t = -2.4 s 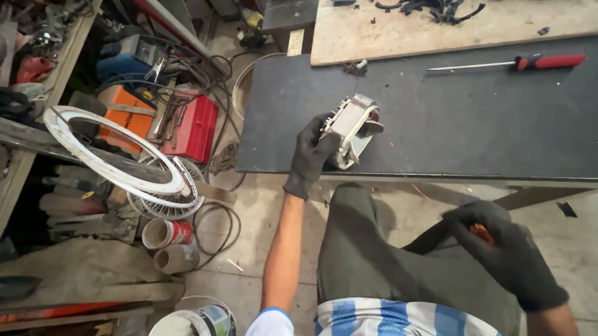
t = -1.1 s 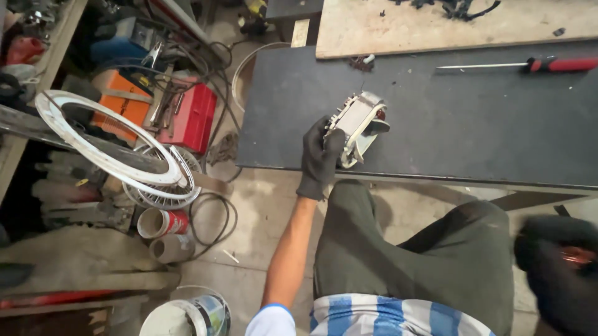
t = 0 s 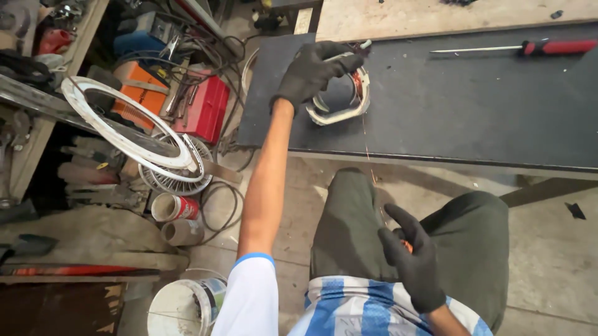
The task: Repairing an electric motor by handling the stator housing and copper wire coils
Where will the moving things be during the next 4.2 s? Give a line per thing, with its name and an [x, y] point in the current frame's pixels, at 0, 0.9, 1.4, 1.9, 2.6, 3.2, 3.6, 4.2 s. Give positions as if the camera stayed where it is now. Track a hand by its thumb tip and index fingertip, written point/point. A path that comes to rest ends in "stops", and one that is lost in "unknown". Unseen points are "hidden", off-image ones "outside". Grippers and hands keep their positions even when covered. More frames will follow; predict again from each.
metal motor stator housing: [339, 93] [365, 88] [357, 106] [355, 98] [352, 99] [352, 102] [353, 99] [350, 104]
wound copper wire bundle: [407, 246] [385, 259] [318, 220] [392, 234] [427, 245] [432, 237] [467, 274] [510, 306]
left hand: [357, 64]/[354, 61] [387, 84]/[353, 62] [371, 89]/[372, 92] [365, 112]/[332, 55] [356, 91]/[340, 69] [349, 95]/[351, 78] [361, 104]/[344, 79] [349, 100]/[344, 82]
right hand: [385, 238]/[385, 214] [367, 247]/[366, 221] [310, 221]/[299, 197] [372, 230]/[364, 215] [403, 237]/[391, 224] [413, 229]/[402, 221] [451, 276]/[433, 271] [481, 309]/[472, 301]

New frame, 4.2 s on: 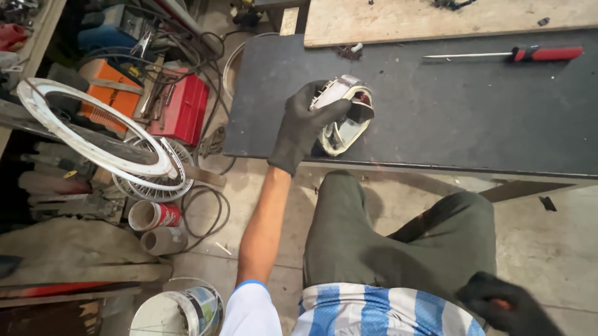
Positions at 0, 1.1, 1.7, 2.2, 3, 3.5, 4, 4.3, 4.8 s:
metal motor stator housing: [344, 113] [343, 116] [344, 110] [353, 111] [352, 110] [353, 110] [355, 113] [353, 114] [355, 123]
wound copper wire bundle: [501, 303] hidden hidden [521, 312] [509, 303] [533, 311] [451, 293] [430, 294] hidden
left hand: [343, 108]/[337, 89] [348, 113]/[355, 110] [348, 112]/[307, 58] [369, 118]/[334, 73] [358, 124]/[320, 73] [362, 127]/[340, 82] [357, 135]/[351, 89] [354, 133]/[353, 95] [349, 96]/[360, 97]
right hand: [474, 308]/[465, 300] [273, 303]/[273, 301] [378, 292]/[372, 279] [499, 304]/[483, 298] [491, 297]/[477, 291] [515, 303]/[500, 298] [434, 296]/[421, 292] [414, 295]/[405, 293] [386, 288]/[380, 285]

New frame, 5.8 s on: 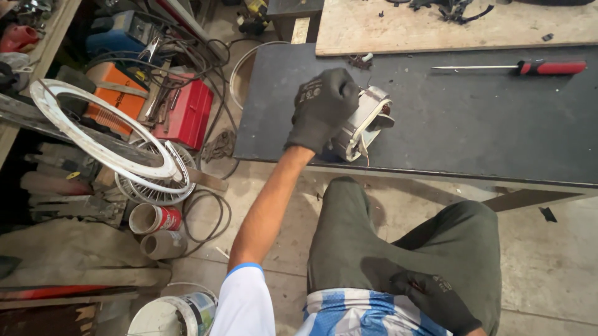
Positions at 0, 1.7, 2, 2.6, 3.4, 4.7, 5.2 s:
metal motor stator housing: [364, 123] [319, 68] [325, 66] [307, 74] stops
wound copper wire bundle: hidden hidden hidden [500, 314] [397, 233] [377, 236] [372, 229]
left hand: [348, 89]/[347, 94] [314, 73]/[300, 46] [320, 80]/[277, 40] [407, 289]/[397, 280] [399, 252]/[390, 218] [376, 248]/[379, 222] [372, 237]/[373, 221]

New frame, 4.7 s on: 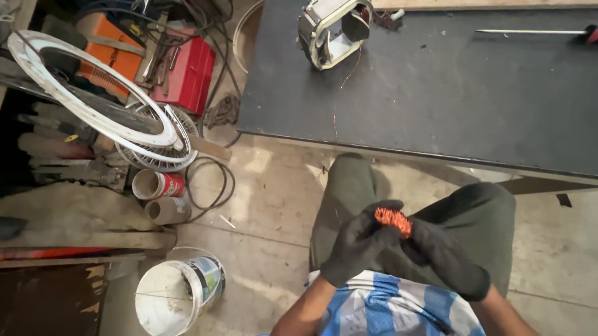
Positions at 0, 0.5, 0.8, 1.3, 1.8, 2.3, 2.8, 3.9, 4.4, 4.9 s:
wound copper wire bundle: [393, 220] [388, 213] [391, 211] [383, 198] [384, 200] [382, 194] [391, 199] [384, 198] [380, 194] [367, 200]
left hand: [393, 234]/[397, 207] [390, 223]/[391, 204] [389, 222]/[393, 200] [382, 209]/[385, 189] [385, 212]/[385, 193] [389, 197]/[378, 195] [397, 211]/[390, 187] [397, 219]/[390, 202] [390, 210]/[382, 198] [383, 206]/[367, 188]
right hand: [418, 231]/[409, 250] [406, 229]/[398, 224] [410, 212]/[411, 248] [409, 213]/[405, 192] [403, 210]/[392, 219] [383, 217]/[398, 181] [410, 182]/[424, 222] [404, 237]/[383, 223] [394, 225]/[392, 210] [400, 218]/[393, 199]

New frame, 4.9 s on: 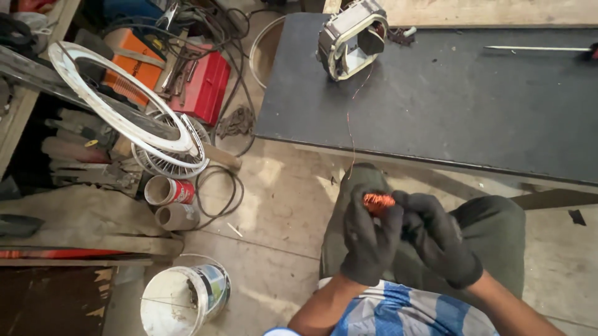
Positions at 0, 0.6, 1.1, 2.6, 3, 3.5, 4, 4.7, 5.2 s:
wound copper wire bundle: [378, 202] [377, 231] [364, 225] [376, 218] [369, 188] [376, 178] [387, 180] [413, 193] [405, 185]
left hand: [395, 207]/[379, 189] [374, 247]/[355, 224] [364, 243]/[351, 211] [398, 219]/[373, 206] [383, 187]/[373, 180] [378, 195]/[372, 173] [384, 197]/[381, 180] [408, 205]/[413, 177] [387, 200]/[391, 175]
right hand: [410, 222]/[404, 202] [365, 252]/[367, 211] [385, 238]/[383, 239] [395, 177]/[395, 173] [400, 189]/[390, 180] [411, 195]/[390, 181] [421, 187]/[408, 184] [420, 205]/[404, 175] [420, 199]/[415, 168]

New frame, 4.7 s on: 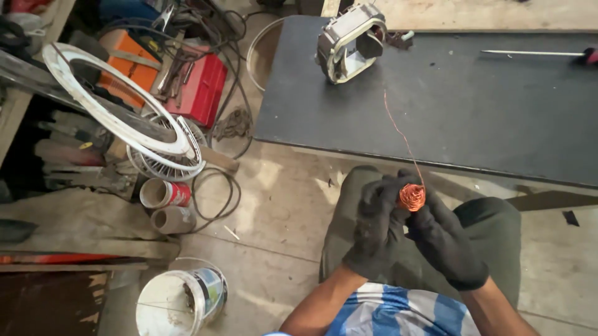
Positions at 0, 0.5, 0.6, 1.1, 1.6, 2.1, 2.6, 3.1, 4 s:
metal motor stator housing: [352, 44] [352, 44] [352, 44] [352, 44] [352, 44] [352, 44] [352, 44] [352, 44] [391, 78]
wound copper wire bundle: [412, 197] [405, 189] [403, 187] [401, 173] [405, 149] [407, 126] [398, 114] [393, 112] [462, 160]
left hand: [406, 209]/[413, 181] [387, 204]/[392, 178] [393, 194]/[398, 181] [383, 194]/[384, 181] [378, 161]/[384, 148] [385, 131]/[390, 125] [377, 126]/[377, 109] [370, 125]/[380, 108] [392, 71]/[378, 35]
right hand: [418, 210]/[403, 179] [418, 203]/[414, 172] [424, 198]/[414, 173] [409, 177]/[391, 162] [411, 166]/[414, 130] [421, 144]/[419, 125] [408, 132]/[403, 107] [384, 128]/[376, 90] [437, 135]/[444, 171]

